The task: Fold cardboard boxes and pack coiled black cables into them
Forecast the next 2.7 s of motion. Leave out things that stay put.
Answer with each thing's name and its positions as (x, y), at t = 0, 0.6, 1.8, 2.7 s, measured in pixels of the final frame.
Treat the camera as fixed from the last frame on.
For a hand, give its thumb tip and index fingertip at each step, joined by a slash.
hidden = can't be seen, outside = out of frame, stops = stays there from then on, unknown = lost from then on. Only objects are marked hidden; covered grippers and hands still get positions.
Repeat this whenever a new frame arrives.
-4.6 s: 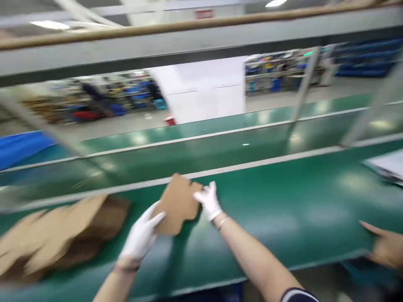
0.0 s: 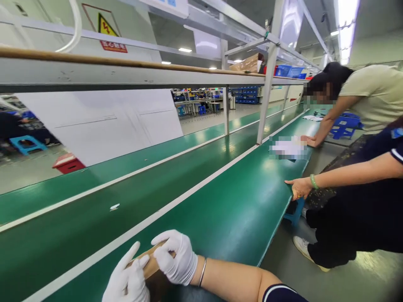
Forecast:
small brown cardboard box: (153, 270) (146, 272) (200, 191) (198, 194)
left hand: (139, 260)/(145, 254) (149, 295)/(135, 262) outside unknown
right hand: (159, 250)/(155, 258) (170, 249)/(161, 241) (186, 207)/(184, 199) (146, 249)/(159, 215)

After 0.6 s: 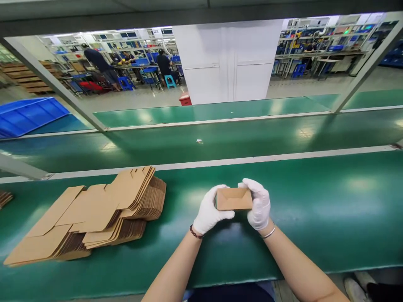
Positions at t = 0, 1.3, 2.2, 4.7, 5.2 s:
small brown cardboard box: (234, 199) (291, 168) stops
small brown cardboard box: hidden (109, 191) (209, 198) (235, 197) (243, 198)
left hand: (234, 215)/(224, 186) (118, 165)/(104, 158) unknown
right hand: (256, 198)/(248, 186) (268, 172)/(269, 164) (238, 184)/(246, 165) (246, 191)/(239, 190) (256, 201)/(255, 192)

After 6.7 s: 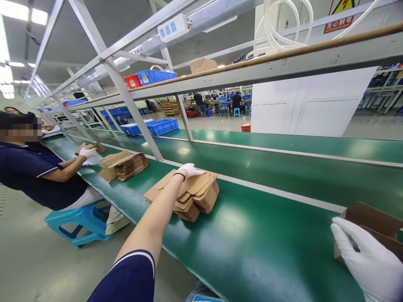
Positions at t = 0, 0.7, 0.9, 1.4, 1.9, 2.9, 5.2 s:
small brown cardboard box: (194, 182) (272, 241) (286, 247) (284, 248) (275, 242) (279, 244) (322, 215)
left hand: (207, 172)/(196, 165) (279, 217)/(281, 216) (295, 242)/(293, 233) (278, 216)/(269, 219) (276, 209)/(271, 208) (270, 222)/(277, 227) (201, 168)/(198, 165)

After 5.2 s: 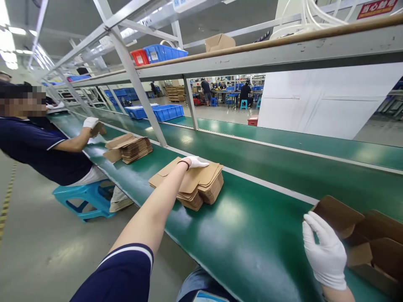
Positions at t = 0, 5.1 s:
small brown cardboard box: (198, 174) (249, 236)
left hand: (207, 158)/(204, 155) (245, 224)/(250, 219)
right hand: (302, 223)/(304, 217) (260, 228)/(257, 231)

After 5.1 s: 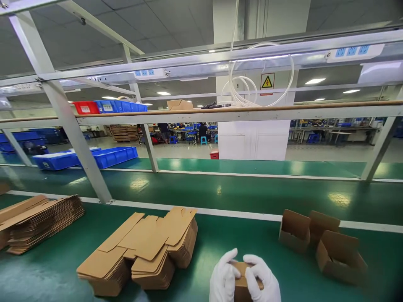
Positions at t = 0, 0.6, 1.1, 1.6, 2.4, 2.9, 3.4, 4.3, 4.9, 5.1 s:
small brown cardboard box: (242, 281) (242, 278) (286, 264) (297, 250) stops
small brown cardboard box: hidden hidden hidden (168, 230) (262, 300) (242, 281) (236, 278) (248, 260) (243, 262) (242, 261)
left hand: (234, 273)/(238, 264) outside/(234, 267) (210, 276)/(207, 247) (187, 209)/(176, 202) (261, 301)/(257, 271) outside/(249, 268) (227, 266)/(213, 265) (230, 218)/(233, 214) (217, 233)/(221, 220) (219, 237)/(222, 226)
right hand: (250, 270)/(248, 277) (269, 261)/(256, 255) (307, 288)/(301, 285) (304, 272)/(305, 260) (267, 259)/(277, 233) unknown

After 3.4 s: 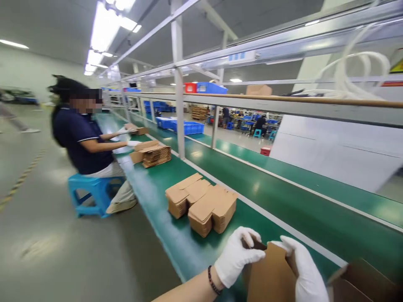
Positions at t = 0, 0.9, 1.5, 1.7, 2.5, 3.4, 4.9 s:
small brown cardboard box: (272, 275) (293, 271) (286, 268) (284, 266) (286, 260) (298, 260) outside
left hand: (268, 259)/(252, 247) (285, 219)/(286, 218) (265, 224)/(269, 215) (266, 229)/(268, 221) (267, 235)/(275, 245) unknown
right hand: (296, 246)/(280, 236) (307, 242)/(293, 224) (295, 252)/(291, 231) (289, 256)/(283, 238) (299, 251)/(290, 257) (306, 275)/(292, 263) outside

